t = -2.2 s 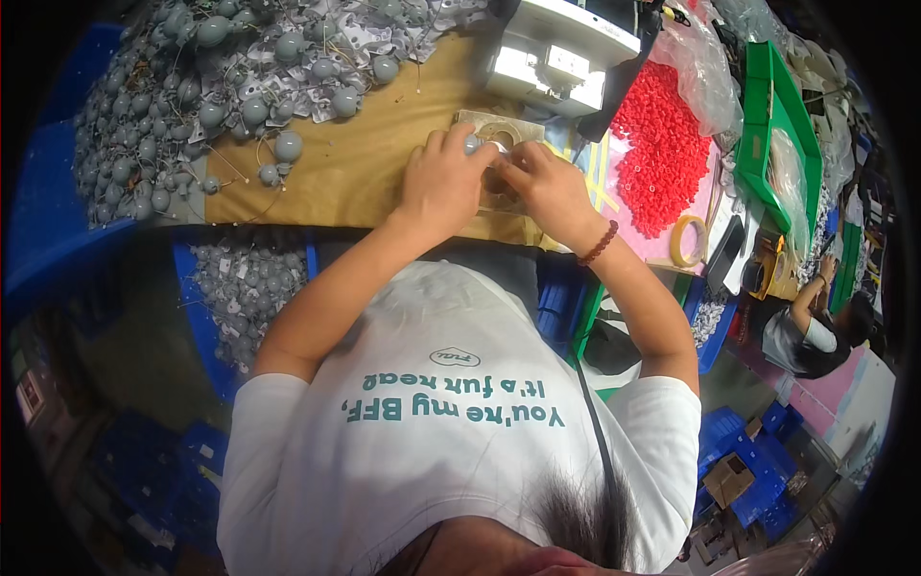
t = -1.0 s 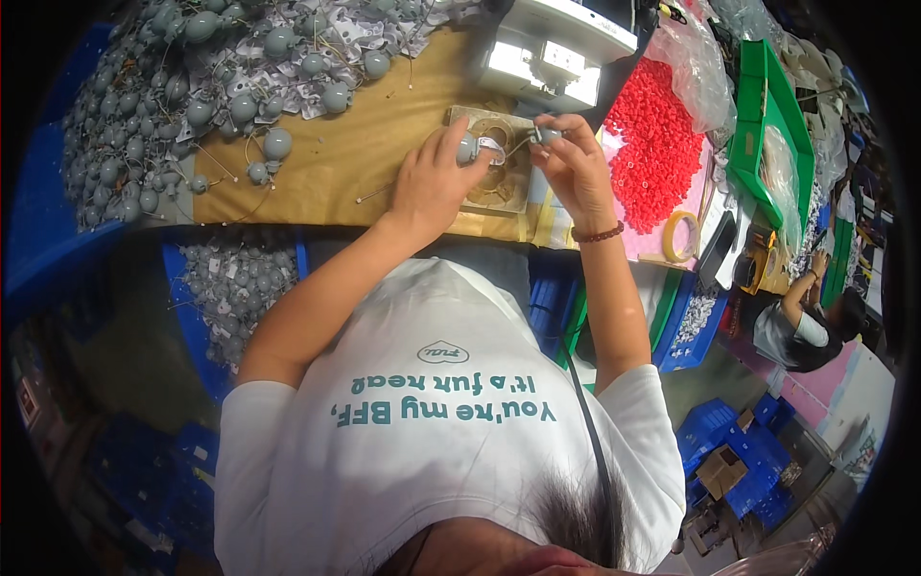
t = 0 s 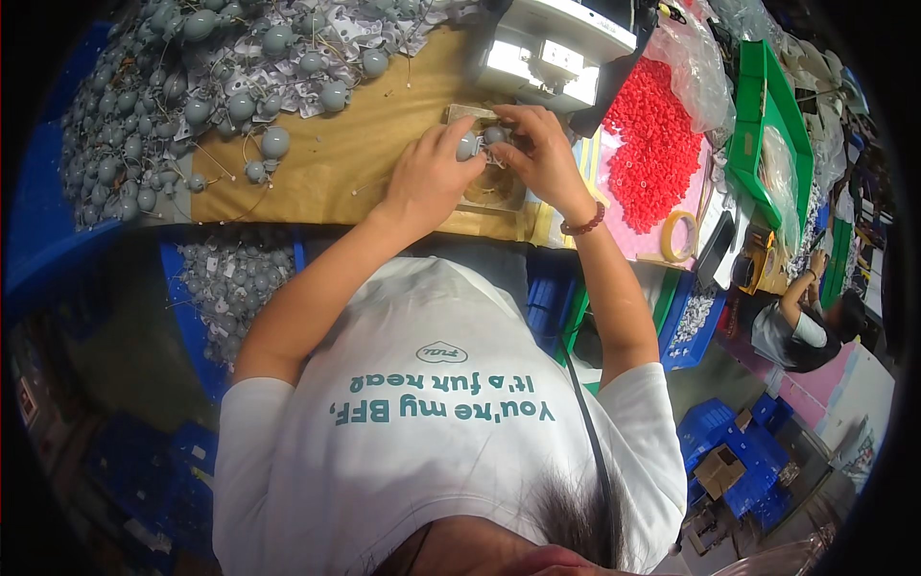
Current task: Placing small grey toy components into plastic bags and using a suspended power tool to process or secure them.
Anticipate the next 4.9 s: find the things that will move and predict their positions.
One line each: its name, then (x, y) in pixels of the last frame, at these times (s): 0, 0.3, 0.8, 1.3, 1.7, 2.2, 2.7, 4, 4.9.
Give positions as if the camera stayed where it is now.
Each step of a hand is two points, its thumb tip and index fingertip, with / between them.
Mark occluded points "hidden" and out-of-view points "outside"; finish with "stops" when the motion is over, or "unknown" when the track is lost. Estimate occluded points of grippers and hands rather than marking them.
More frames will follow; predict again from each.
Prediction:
black electric screwdriver: (614, 79) (614, 79) (615, 76) (692, 34) (616, 43) (609, 79) (607, 120) (641, 90) (618, 61)
left hand: (460, 173)/(482, 158) (484, 161)/(494, 136) (487, 162)/(495, 134) (488, 160)/(496, 131) (485, 160)/(493, 132) (489, 157)/(488, 132) (480, 160)/(491, 136) stops
right hand: (498, 147)/(498, 110) (498, 148)/(501, 113) (610, 62)/(612, 58) (633, 30)/(675, 15) (542, 43)/(561, 20) (523, 87)/(544, 75) (510, 125)/(537, 97) (642, 93)/(647, 86) (525, 91)/(509, 93)

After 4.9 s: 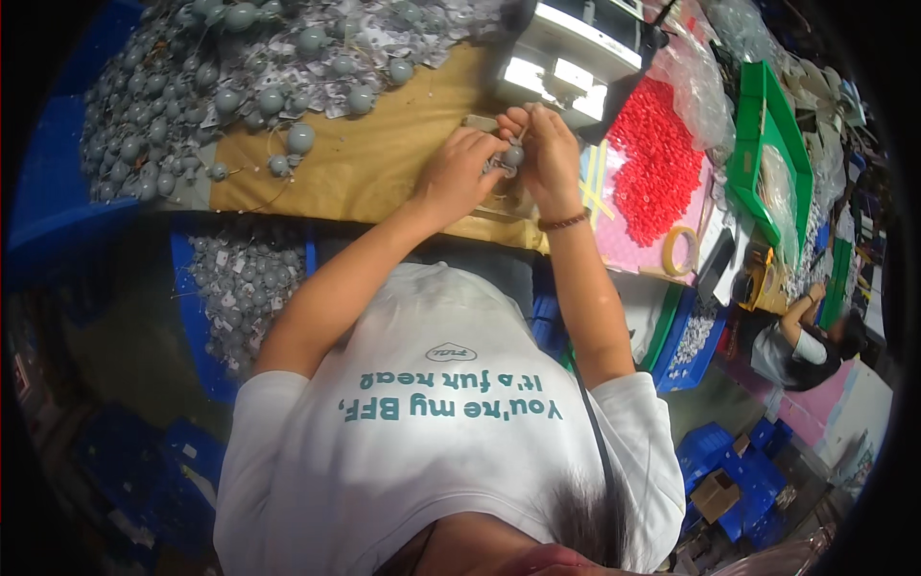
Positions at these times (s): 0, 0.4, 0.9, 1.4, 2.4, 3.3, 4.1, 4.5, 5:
grey ball toy with cord: (509, 156) (283, 270) hidden hidden hidden hidden hidden hidden hidden
grey ball toy with cord: (299, 137) (299, 137) (299, 137) (299, 137) (299, 137) (299, 137) (220, 199) (453, 248) (463, 201)
small white plastic plate: hidden hidden hidden hidden (406, 164) (495, 152) (497, 158) stops
left hand: (498, 173)/(502, 149) (286, 280)/(282, 259) (280, 225)/(284, 210) (404, 81)/(410, 69) (401, 180)/(407, 164) (395, 157)/(391, 128) (229, 217)/(217, 154) (438, 280)/(474, 220) (482, 214)/(478, 181)
right hand: (539, 106)/(524, 108) (601, 144)/(590, 139) (634, 151)/(635, 142) (634, 151)/(638, 147) (593, 161)/(594, 153) (502, 171)/(499, 166) (504, 175)/(505, 163) (511, 175)/(510, 157) (507, 217)/(497, 188)

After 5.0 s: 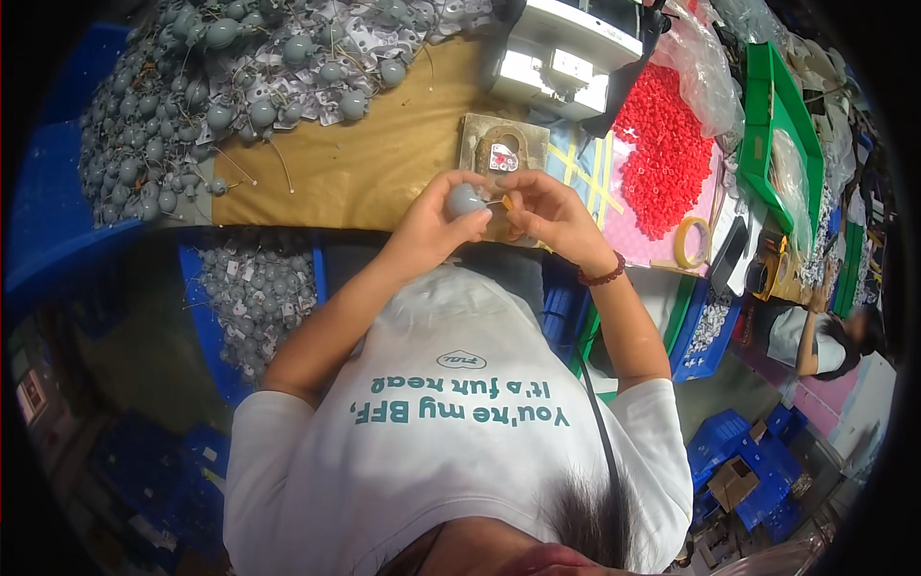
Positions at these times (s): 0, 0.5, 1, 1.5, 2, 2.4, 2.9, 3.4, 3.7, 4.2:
black electric screwdriver: (625, 79) (625, 79) (625, 79) (625, 79) (625, 79) (625, 79) (625, 79) (625, 79) (623, 78) (722, 66)
grey ball toy with cord: (465, 203) (476, 175) (474, 151) (484, 155) (487, 158) (487, 157) (493, 151) (512, 144) stops
left hand: (485, 217)/(480, 181) (490, 191)/(474, 153) (481, 178)/(490, 147) (484, 176)/(501, 154) (486, 178)/(500, 160) (488, 177)/(497, 164) (479, 176)/(494, 164) (500, 168)/(508, 138) stops
right hand: (511, 218)/(499, 188) (517, 181)/(505, 161) (517, 190)/(507, 170) (519, 195)/(514, 184) (574, 190)/(565, 159) (559, 162)/(569, 140) (510, 160)/(521, 147) (506, 158)/(527, 130) (620, 80)/(631, 70) (651, 33)/(697, 14)

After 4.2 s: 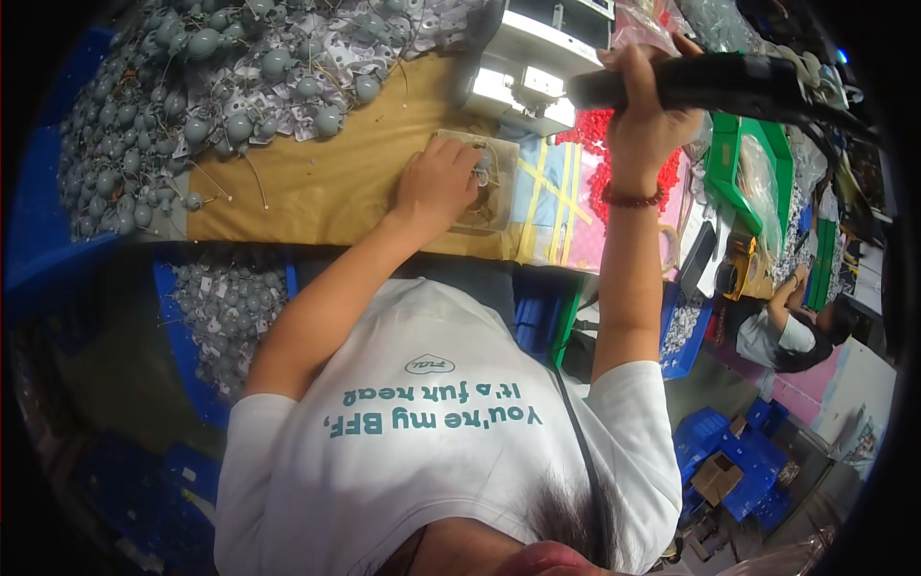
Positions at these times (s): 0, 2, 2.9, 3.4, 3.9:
black electric screwdriver: (691, 84) (581, 178) (596, 94) stops
grey ball toy with cord: (482, 166) (483, 166) (483, 170) (484, 171) (360, 273)
left hand: (475, 183)/(479, 157) (470, 182)/(476, 160) (474, 186)/(478, 162) (474, 186)/(479, 162) (356, 287)/(358, 262)
right hand: (623, 52)/(669, 32) (489, 167)/(540, 122) (527, 162)/(530, 149) (519, 127)/(510, 125) (525, 157)/(508, 150)

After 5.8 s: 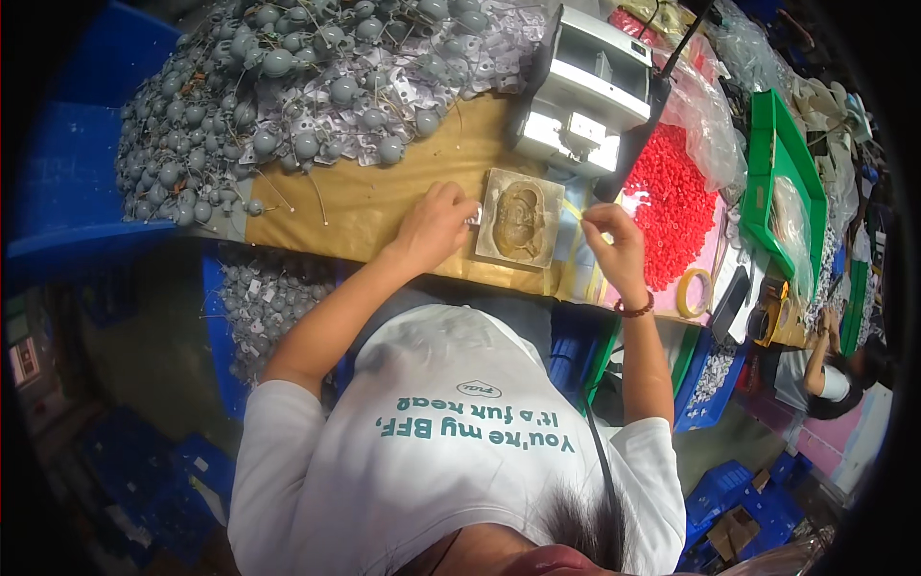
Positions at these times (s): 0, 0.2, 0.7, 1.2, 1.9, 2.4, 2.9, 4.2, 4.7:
grey ball toy with cord: hidden hidden hidden hidden (486, 244) (494, 236) (509, 216) (526, 200) (528, 198)
small white plastic plate: (473, 215) (479, 207) (519, 206) (519, 209) (522, 211) (520, 207) (521, 205) hidden hidden
left hand: (461, 227)/(465, 215) (478, 225)/(477, 211) (507, 203)/(507, 180) (432, 63)/(433, 53) (508, 249)/(507, 233) (507, 244)/(505, 219) (496, 239)/(519, 210) (499, 239)/(515, 222) (512, 225)/(522, 199)
right hand: (585, 225)/(589, 220) (574, 231)/(577, 225) (527, 224)/(533, 218) (530, 227)/(530, 206) (536, 239)/(532, 224) (535, 231)/(522, 213) (545, 245)/(528, 218) (518, 213)/(545, 204) (518, 207)/(546, 175)

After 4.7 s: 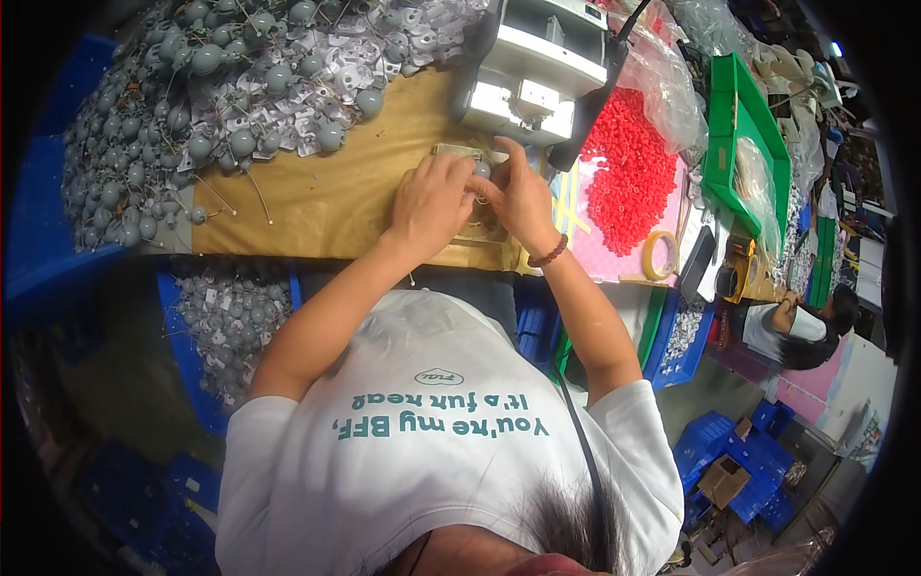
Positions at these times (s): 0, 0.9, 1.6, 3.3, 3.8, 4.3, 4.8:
black electric screwdriver: (590, 107) (677, 100) (572, 112) (593, 104) stops
grey ball toy with cord: (479, 171) (482, 180) (474, 181) (482, 184) (482, 183) (258, 289) hidden
blue bin of grey toy parts: (227, 331) (227, 331) (227, 331) (227, 331) (227, 331) (227, 331) (240, 348)
left hand: (464, 202)/(472, 173) (470, 195)/(475, 176) (471, 194)/(473, 172) (471, 200)/(476, 178) (474, 197)/(476, 175) (256, 303)/(257, 283) (149, 289)/(141, 288)
right hand: (469, 182)/(497, 146) (612, 71)/(657, 50) (502, 116)/(520, 100) (518, 162)/(527, 150) (505, 134)/(496, 136) (550, 156)/(539, 153) (621, 167)/(618, 160)

